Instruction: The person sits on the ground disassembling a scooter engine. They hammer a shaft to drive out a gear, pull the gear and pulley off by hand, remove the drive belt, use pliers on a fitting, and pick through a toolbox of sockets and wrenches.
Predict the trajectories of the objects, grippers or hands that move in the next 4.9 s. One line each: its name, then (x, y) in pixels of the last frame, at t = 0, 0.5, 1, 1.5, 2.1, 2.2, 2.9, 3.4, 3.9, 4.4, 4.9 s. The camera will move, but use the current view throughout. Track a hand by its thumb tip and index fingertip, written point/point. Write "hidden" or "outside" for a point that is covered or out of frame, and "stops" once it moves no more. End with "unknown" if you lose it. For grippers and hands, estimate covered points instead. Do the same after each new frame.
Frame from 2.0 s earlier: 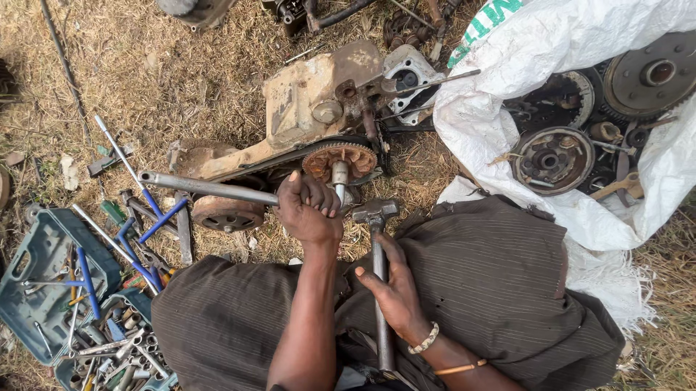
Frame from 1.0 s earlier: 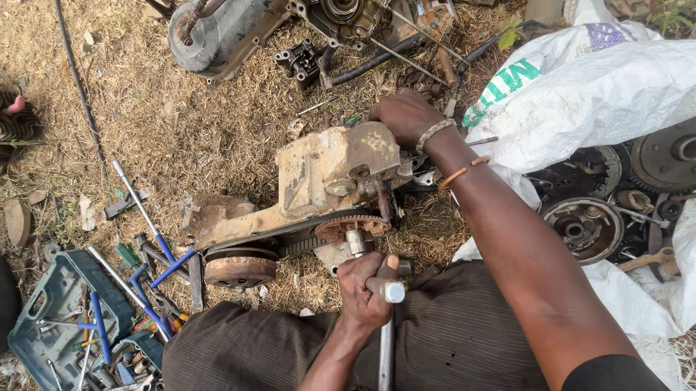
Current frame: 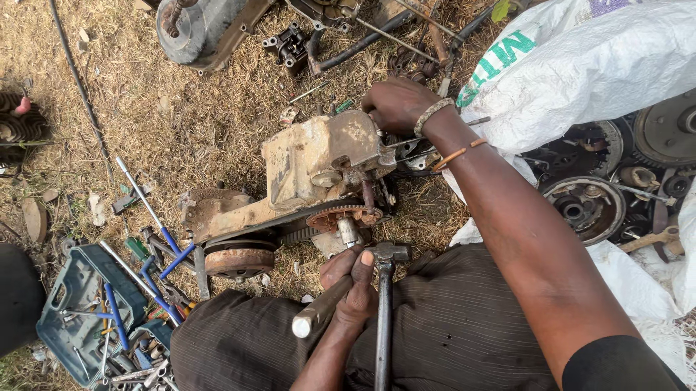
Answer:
L-shaped steel socket wrench: (334, 295) (337, 298) (343, 302) (304, 269) (312, 243) (312, 243) (336, 223) (340, 207) (316, 207) (315, 196) (331, 194)
steel-handled hammer: (385, 310) (385, 310) (385, 310) (385, 310) (385, 310) (385, 310) (385, 310) (385, 310) (396, 307) (398, 290) (451, 304)
dirty scooter engine casing: (291, 190) (295, 189) (296, 191) (296, 185) (298, 177) (301, 175) (296, 181) (293, 186) stops
rusty finned gear plate: (344, 216) (348, 217) (349, 217) (348, 214) (357, 204) stops
black toothed drive belt: (285, 220) (289, 220) (291, 220) (287, 216) (293, 209) (295, 208) (288, 208) (292, 202) stops
left hand: (369, 251)/(371, 252) (370, 256)/(373, 267) (373, 257)/(374, 264) (346, 240)/(358, 258) (349, 233)/(356, 248) (350, 233)/(358, 246) (346, 223)/(367, 222) (354, 213)/(376, 227) (339, 206)/(359, 212) (342, 198)/(359, 217) (349, 199)/(364, 221)
right hand: (369, 121)/(373, 121) (387, 114)/(393, 115) (379, 118)/(384, 122) (416, 203)/(424, 194) (406, 178)/(410, 168) (405, 175)/(410, 166) (273, 308)/(280, 258) (316, 270)/(315, 235) outside/(384, 337) (373, 347)/(386, 296) (427, 301)/(420, 291)

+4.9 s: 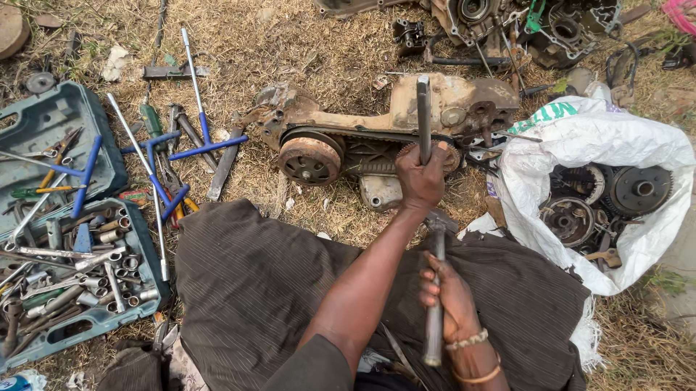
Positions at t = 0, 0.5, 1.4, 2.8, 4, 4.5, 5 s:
L-shaped steel socket wrench: (424, 136) (428, 136) (434, 128) (382, 160) (458, 181) (512, 190) (527, 183)
steel-handled hammer: (436, 278) (471, 200) hidden (405, 214) (371, 269) stops
left hand: (440, 144)/(436, 168) (442, 144)/(439, 167) (445, 140)/(442, 165) (429, 153)/(434, 176) (459, 183)/(453, 196) (494, 194)/(482, 185) (486, 184)/(473, 183)
right hand: (435, 260)/(425, 254) (451, 207)/(452, 199) (655, 232)/(674, 227) (400, 244)/(408, 237) (527, 214)/(520, 186) (623, 170)/(593, 182) (646, 152)/(611, 170)

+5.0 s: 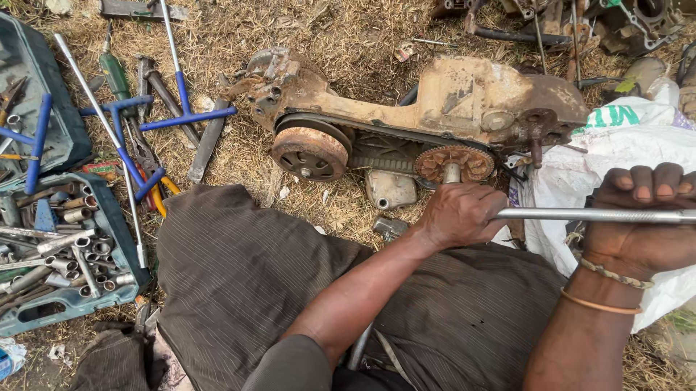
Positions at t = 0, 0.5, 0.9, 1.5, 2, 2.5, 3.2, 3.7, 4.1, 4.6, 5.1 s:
L-shaped steel socket wrench: (555, 214) (453, 189) (385, 197) (390, 185) (408, 209) (372, 224) (538, 221) (513, 229) (499, 229) (528, 210) (403, 249)
left hand: (508, 212)/(493, 208) (484, 203)/(473, 202) (409, 197)/(419, 204) (350, 182)/(356, 181) (385, 205)/(393, 207) (353, 208)/(361, 210) (386, 199)/(389, 201) (383, 197)/(392, 202) (388, 200)/(397, 205) (379, 192)/(393, 192) (366, 223)/(362, 193)
right hand: outside/(656, 212) (473, 95)/(462, 146) (402, 225)/(409, 222) (432, 189)/(456, 177) (430, 198)/(463, 179) (396, 229)/(435, 204) (576, 216)/(535, 214) (557, 223)/(532, 219) (537, 227)/(517, 224) (554, 202)/(520, 208) (373, 257)/(401, 246)

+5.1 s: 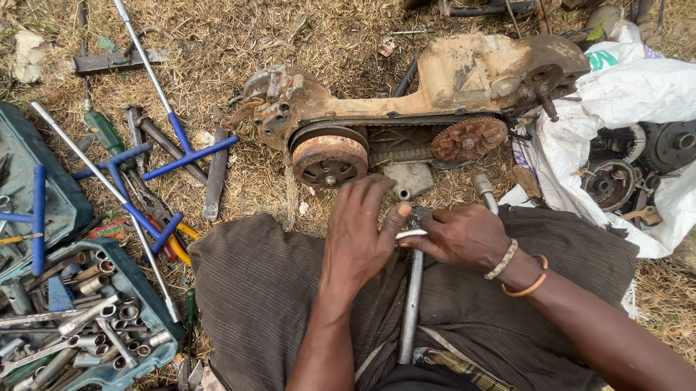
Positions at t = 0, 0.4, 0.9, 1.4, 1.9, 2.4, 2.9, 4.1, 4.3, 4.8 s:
L-shaped steel socket wrench: (435, 230) (409, 238) (403, 232) (404, 232) (416, 227) (412, 227) (409, 230) stops
left hand: (410, 206)/(392, 182) (414, 237)/(386, 241) (400, 228)/(388, 234) (411, 231)/(391, 236) (422, 230)/(398, 232) (418, 227)/(391, 229) (418, 227)/(393, 229) (405, 220)/(395, 226) (407, 224)/(394, 229) (407, 225)/(398, 229)
right hand: (408, 245)/(431, 229) (470, 143)/(460, 161) (465, 144)/(472, 149) (465, 143)/(474, 142) (465, 158)/(477, 151) (464, 141)/(467, 146) (468, 147)/(473, 141) (462, 143)/(469, 147) (466, 144)/(478, 145) (468, 144)/(478, 145)

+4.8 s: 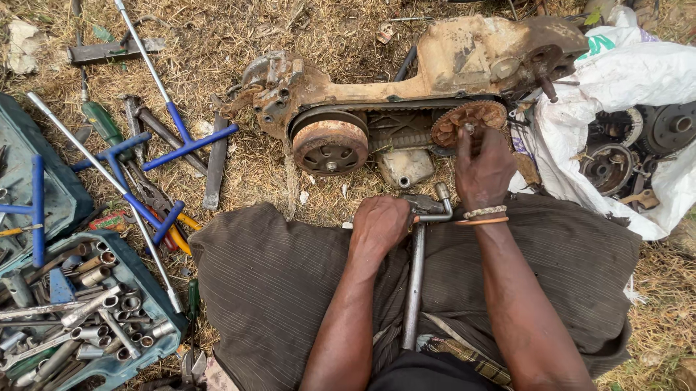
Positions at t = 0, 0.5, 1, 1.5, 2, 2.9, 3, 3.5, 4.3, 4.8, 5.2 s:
left hand: (406, 215)/(397, 219) (410, 204)/(399, 212) (413, 208)/(401, 211) (409, 207)/(397, 213) (414, 210)/(399, 213) (403, 206)/(398, 214) (404, 208)/(398, 214) (409, 210)/(400, 214) (404, 208)/(400, 212) (396, 211)/(395, 216) (416, 178)/(409, 172)
right hand: (466, 133)/(476, 133) (463, 127)/(474, 129) (467, 129)/(474, 131) (465, 134)/(476, 131) (466, 138)/(475, 128) (467, 130)/(475, 132) (468, 128)/(473, 133) (469, 129)/(474, 136) (471, 130)/(473, 136) (597, 139)/(639, 134) (482, 142)/(478, 139)

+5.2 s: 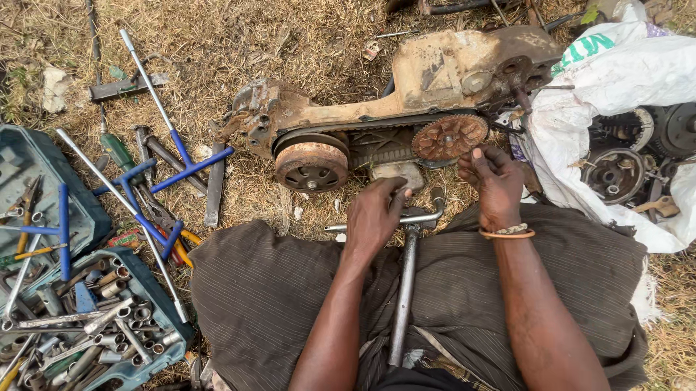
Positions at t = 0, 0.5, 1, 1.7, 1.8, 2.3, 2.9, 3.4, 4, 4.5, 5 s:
rusty finned gear plate: (449, 137) (448, 139) (448, 144) (449, 140) (450, 143) (446, 177) (695, 164) (680, 173) (663, 183) stops
black toothed drive belt: (378, 125) (378, 125) (378, 125) (378, 125) (378, 125) (378, 125) (378, 124) (378, 142) (362, 182) (376, 173) (375, 171)
left hand: (405, 191)/(401, 185) (414, 145)/(406, 139) (418, 148)/(410, 139) (423, 153)/(415, 135) (424, 152)/(416, 135) (426, 182)/(416, 166) (426, 131)/(411, 117) (421, 146)/(422, 140) (380, 192)/(383, 195) (402, 181)/(406, 182) (406, 177)/(414, 178)
right hand: (475, 151)/(473, 148) (462, 153)/(471, 149) (463, 158)/(469, 155) (461, 145)/(484, 133) (458, 145)/(482, 135) (462, 174)/(477, 163) (628, 169)/(634, 163) (439, 178)/(455, 141) (403, 241)/(412, 226) (443, 135)/(440, 152) (461, 126)/(448, 146)

